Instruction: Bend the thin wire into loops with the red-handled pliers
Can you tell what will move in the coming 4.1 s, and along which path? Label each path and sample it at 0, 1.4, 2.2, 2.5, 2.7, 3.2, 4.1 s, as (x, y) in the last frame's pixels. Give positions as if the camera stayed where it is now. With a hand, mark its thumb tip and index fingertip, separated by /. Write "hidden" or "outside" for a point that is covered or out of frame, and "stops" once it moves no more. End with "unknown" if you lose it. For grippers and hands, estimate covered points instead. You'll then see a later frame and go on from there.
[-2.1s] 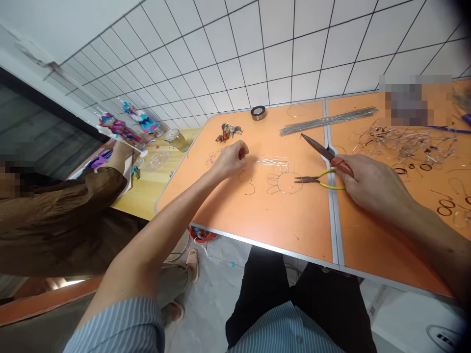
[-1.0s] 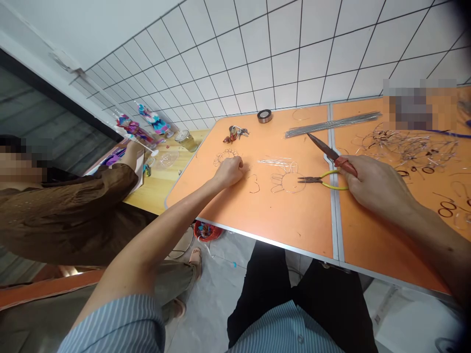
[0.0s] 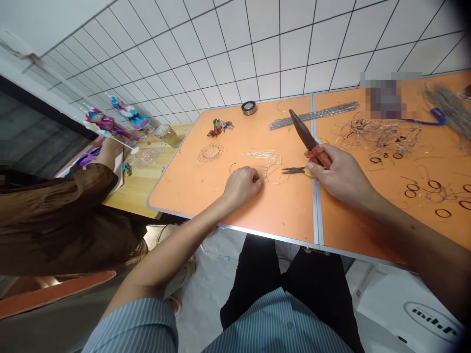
red-handled pliers: (313, 148) (325, 137) (313, 151) (309, 153) (309, 154) (308, 157) (312, 158)
short thin wire piece: (262, 177) (309, 160) (277, 131) (277, 131) (277, 131) (279, 133) (279, 134)
left hand: (257, 179)/(257, 184) (304, 160)/(304, 165) (277, 132)/(278, 134) (277, 134)/(279, 136) (276, 136)/(279, 137) (278, 139)/(280, 140) (280, 136)/(279, 141)
right hand: (306, 166)/(306, 159) (309, 155)/(314, 150) (313, 163)/(309, 165) (310, 165)/(306, 167) (311, 165)/(308, 169) (308, 167)/(309, 172) (312, 165)/(311, 172)

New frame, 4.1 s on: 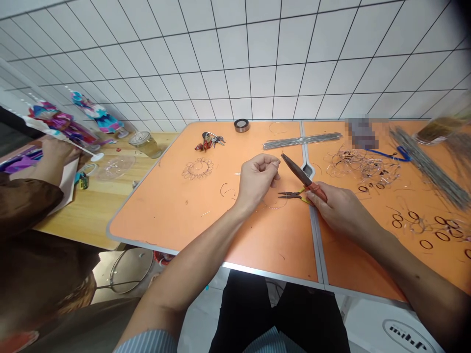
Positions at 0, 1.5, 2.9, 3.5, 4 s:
right hand: (309, 192)/(306, 198) (310, 194)/(310, 199) (309, 191)/(311, 198) (311, 191)/(316, 201) (310, 192)/(314, 201)

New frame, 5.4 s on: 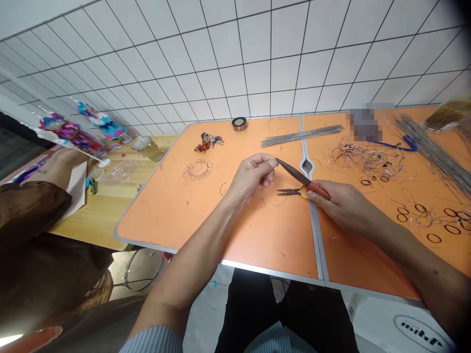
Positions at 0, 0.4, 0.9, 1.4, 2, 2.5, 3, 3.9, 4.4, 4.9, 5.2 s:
red-handled pliers: (307, 183) (307, 184) (308, 184) (308, 188) (306, 191) (308, 187) (313, 179) (328, 163) (316, 178) (309, 182) (307, 184)
short thin wire piece: (276, 160) (276, 160) (276, 159) (275, 159) (274, 157) (273, 155) (277, 161) (308, 186) (276, 156) (271, 154) (269, 153)
left hand: (280, 162)/(275, 167) (282, 161)/(275, 167) (283, 158)/(274, 167) (282, 160)/(273, 166) (278, 156)/(271, 162) (276, 152)/(271, 158) (281, 156)/(274, 166) (318, 186)/(305, 190) (276, 156)/(277, 160) (272, 155)/(272, 160) (268, 157)/(270, 160)
right hand: (306, 190)/(318, 203) (306, 191)/(316, 204) (306, 191)/(317, 205) (302, 199)/(315, 214) (306, 197)/(297, 213) (304, 198)/(300, 202) (300, 188)/(303, 193) (303, 181)/(310, 174) (308, 187)/(310, 199) (302, 192)/(307, 201) (301, 194)/(305, 206)

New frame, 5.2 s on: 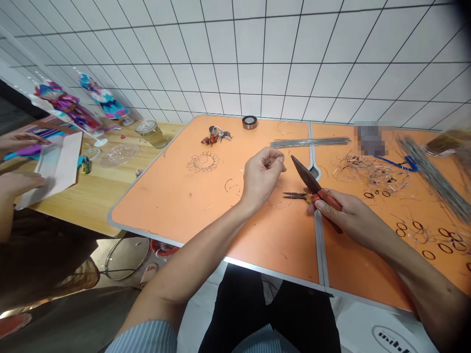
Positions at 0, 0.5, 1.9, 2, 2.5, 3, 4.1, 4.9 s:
red-handled pliers: (316, 190) (311, 192) (312, 192) (312, 193) (311, 193) (312, 192) (322, 211) (331, 257)
short thin wire piece: (283, 155) (283, 157) (286, 161) (286, 162) (286, 163) (286, 163) (292, 179) (286, 211)
left hand: (281, 159)/(283, 161) (276, 161)/(282, 163) (285, 163)/(290, 167) (286, 164)/(290, 166) (285, 165)/(290, 165) (285, 166)/(290, 168) (296, 180)/(298, 184) (286, 209)/(283, 211)
right hand: (311, 199)/(311, 211) (307, 199)/(310, 215) (310, 201)/(314, 209) (310, 201)/(315, 210) (310, 202)/(306, 205) (312, 197)/(311, 205) (320, 222)/(318, 227) (330, 278)/(324, 283)

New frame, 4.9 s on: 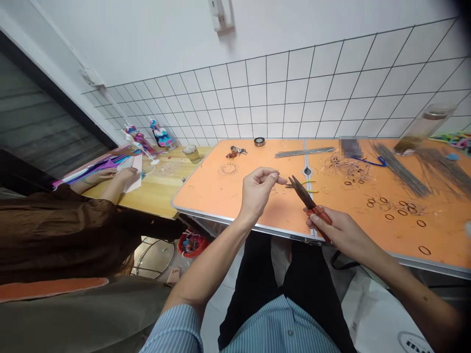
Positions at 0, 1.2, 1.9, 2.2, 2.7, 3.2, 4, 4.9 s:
red-handled pliers: (311, 206) (314, 157) (312, 158) (309, 159) (306, 168) (301, 172) stops
short thin wire piece: (280, 174) (303, 172) (300, 172) (299, 171) (286, 157) (281, 152) stops
left hand: (279, 172)/(279, 175) (301, 174)/(303, 173) (301, 173)/(301, 176) (303, 168)/(297, 175) (289, 157)/(285, 160) (280, 156)/(284, 154) stops
right hand: (308, 213)/(311, 226) (303, 168)/(304, 163) (299, 171)/(302, 164) (300, 167)/(301, 167) (302, 173)/(302, 179) (298, 175)/(299, 183) (300, 178)/(306, 186) (299, 178)/(304, 186)

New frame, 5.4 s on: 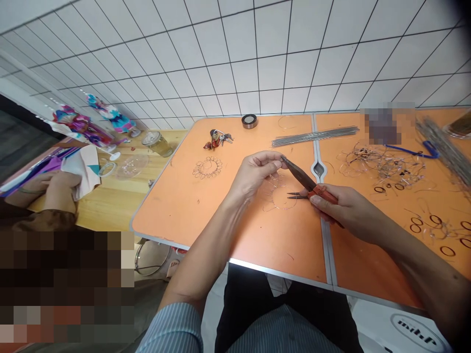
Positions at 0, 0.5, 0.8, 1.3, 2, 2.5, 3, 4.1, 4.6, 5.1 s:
short thin wire piece: (282, 156) (281, 157) (280, 159) (281, 156) (278, 150) (279, 152) (282, 154) (281, 156) (281, 159) (282, 168)
left hand: (284, 161)/(283, 160) (284, 162)/(282, 163) (283, 163)/(281, 164) (282, 160)/(282, 162) (271, 156)/(281, 155) (276, 156)/(279, 155) (279, 157)/(281, 156) (276, 161)/(282, 160) (283, 162)/(285, 165) (290, 163)/(282, 170)
right hand: (305, 195)/(318, 209) (304, 202)/(309, 208) (304, 196)/(315, 207) (308, 190)/(315, 201) (307, 191)/(310, 199) (300, 195)/(303, 204) (302, 193)/(306, 203) (304, 194)/(311, 206) (301, 194)/(320, 206) (301, 195)/(314, 206)

